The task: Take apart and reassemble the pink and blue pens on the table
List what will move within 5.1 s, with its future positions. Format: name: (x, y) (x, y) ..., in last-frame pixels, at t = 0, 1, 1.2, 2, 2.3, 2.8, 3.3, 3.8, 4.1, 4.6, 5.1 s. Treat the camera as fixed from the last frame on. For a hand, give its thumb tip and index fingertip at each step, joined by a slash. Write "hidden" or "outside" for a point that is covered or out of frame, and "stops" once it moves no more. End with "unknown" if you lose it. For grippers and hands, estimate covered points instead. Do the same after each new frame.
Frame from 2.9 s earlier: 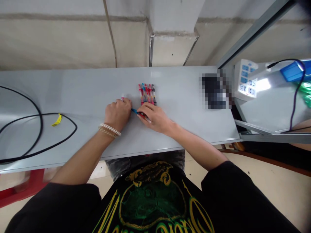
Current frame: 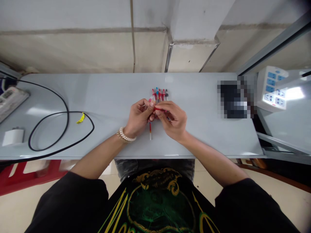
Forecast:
clear pen barrel with pink clicker: (151, 104) (148, 100) (148, 100) (150, 101) (150, 101) (153, 105) (140, 95) stops
blue pen grip section with refill: (150, 127) (150, 127) (150, 127) (150, 127) (150, 127) (150, 127) (149, 117) (148, 117) (147, 116) (147, 118) (152, 116)
left hand: (159, 101)/(151, 110) (152, 98)/(145, 90) (154, 100)/(145, 92) (156, 101)/(145, 94) (156, 100)/(144, 96) (158, 101)/(153, 101) (140, 90)/(134, 90) (141, 90)/(135, 89) (142, 90)/(136, 90) (143, 91)/(139, 93) (142, 90)/(139, 93)
right hand: (157, 111)/(153, 108) (157, 111)/(154, 111) (157, 111)/(154, 112) (158, 111)/(155, 113) (158, 111)/(156, 113) (156, 112)/(158, 111) (151, 126)/(147, 126) (154, 130)/(151, 131) (155, 128)/(150, 131) (155, 129)/(149, 135) (151, 119)/(152, 115)

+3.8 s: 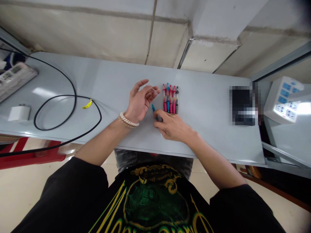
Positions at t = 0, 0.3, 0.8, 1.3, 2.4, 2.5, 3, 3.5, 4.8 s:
clear pen barrel with pink clicker: (152, 91) (152, 91) (153, 91) (153, 90) (158, 92) (157, 91) (155, 87) (151, 85) (154, 88)
blue pen grip section with refill: (155, 111) (154, 111) (155, 112) (163, 110) (168, 113) (165, 116) (158, 124) (164, 108) (172, 104)
left hand: (154, 82)/(147, 81) (154, 83)/(148, 82) (156, 85)/(151, 86) (155, 83)/(151, 86) (159, 90)/(157, 85) (158, 89)/(155, 83) (158, 87)/(151, 74) (152, 81)/(143, 73) (161, 87)/(149, 76)
right hand: (160, 125)/(156, 127) (161, 123)/(156, 126) (161, 125)/(155, 130) (161, 113)/(161, 110) (169, 105)/(172, 103) (162, 111)/(165, 109) (152, 128)/(150, 123) (160, 115)/(158, 108) (170, 106)/(168, 100)

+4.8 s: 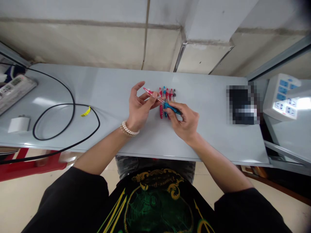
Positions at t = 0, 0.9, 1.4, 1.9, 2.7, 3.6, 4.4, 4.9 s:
clear pen barrel with pink clicker: (151, 93) (148, 91) (148, 91) (148, 92) (136, 100) hidden (126, 91) (126, 91)
blue pen grip section with refill: (170, 107) (167, 106) (167, 105) (167, 106) (148, 117) hidden hidden (121, 106)
clear pen barrel with grey clicker: (174, 95) (174, 95) (174, 95) (174, 95) (174, 95) (174, 95) (173, 99) (155, 91)
grey pen grip section with refill: hidden hidden hidden hidden hidden hidden (179, 119) (173, 104)
left hand: (158, 92)/(146, 81) (153, 91)/(143, 81) (153, 91)/(143, 81) (153, 91)/(143, 82) (130, 73)/(141, 89) unknown
right hand: (167, 109)/(166, 104) (166, 108)/(167, 107) (166, 108)/(167, 108) (166, 107)/(169, 117) (163, 112)/(163, 117) (172, 106)/(173, 104) (173, 113)/(177, 112) (172, 103)/(170, 111)

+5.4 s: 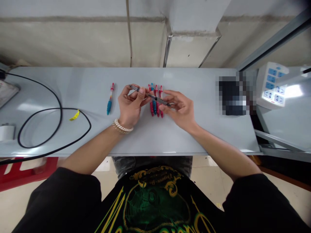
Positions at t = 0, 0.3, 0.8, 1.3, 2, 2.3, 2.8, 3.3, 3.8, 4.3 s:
clear pen barrel with grey clicker: (139, 90) (140, 91) (141, 91) (132, 84) (126, 81) (132, 84) (136, 86) stops
grey pen grip section with refill: (162, 102) (161, 102) (165, 105) (157, 104) (156, 102) (161, 100) (165, 103) (169, 105) (171, 98) (170, 100)
left hand: (146, 87)/(139, 89) (147, 88)/(140, 90) (147, 89)/(141, 91) (136, 80)/(133, 82) (125, 73)/(125, 78) (129, 75)/(131, 81) (137, 78)/(137, 84) (135, 80)/(138, 85) (138, 80)/(138, 85) (139, 82)/(139, 85)
right hand: (160, 105)/(160, 99) (161, 106)/(161, 100) (159, 107)/(162, 99) (159, 109)/(158, 106) (160, 107)/(159, 106) (161, 108)/(160, 101) (159, 112)/(166, 106) (166, 110)/(169, 103) (172, 100)/(170, 96) (171, 100)/(166, 96)

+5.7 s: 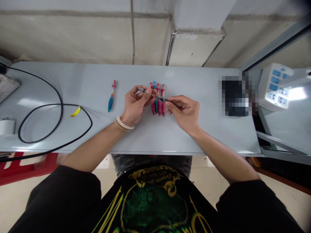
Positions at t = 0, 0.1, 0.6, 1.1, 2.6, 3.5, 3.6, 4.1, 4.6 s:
right hand: (164, 101)/(166, 103) (167, 98)/(167, 105) (164, 101)/(167, 102) (163, 102)/(167, 103) (160, 106)/(163, 103) stops

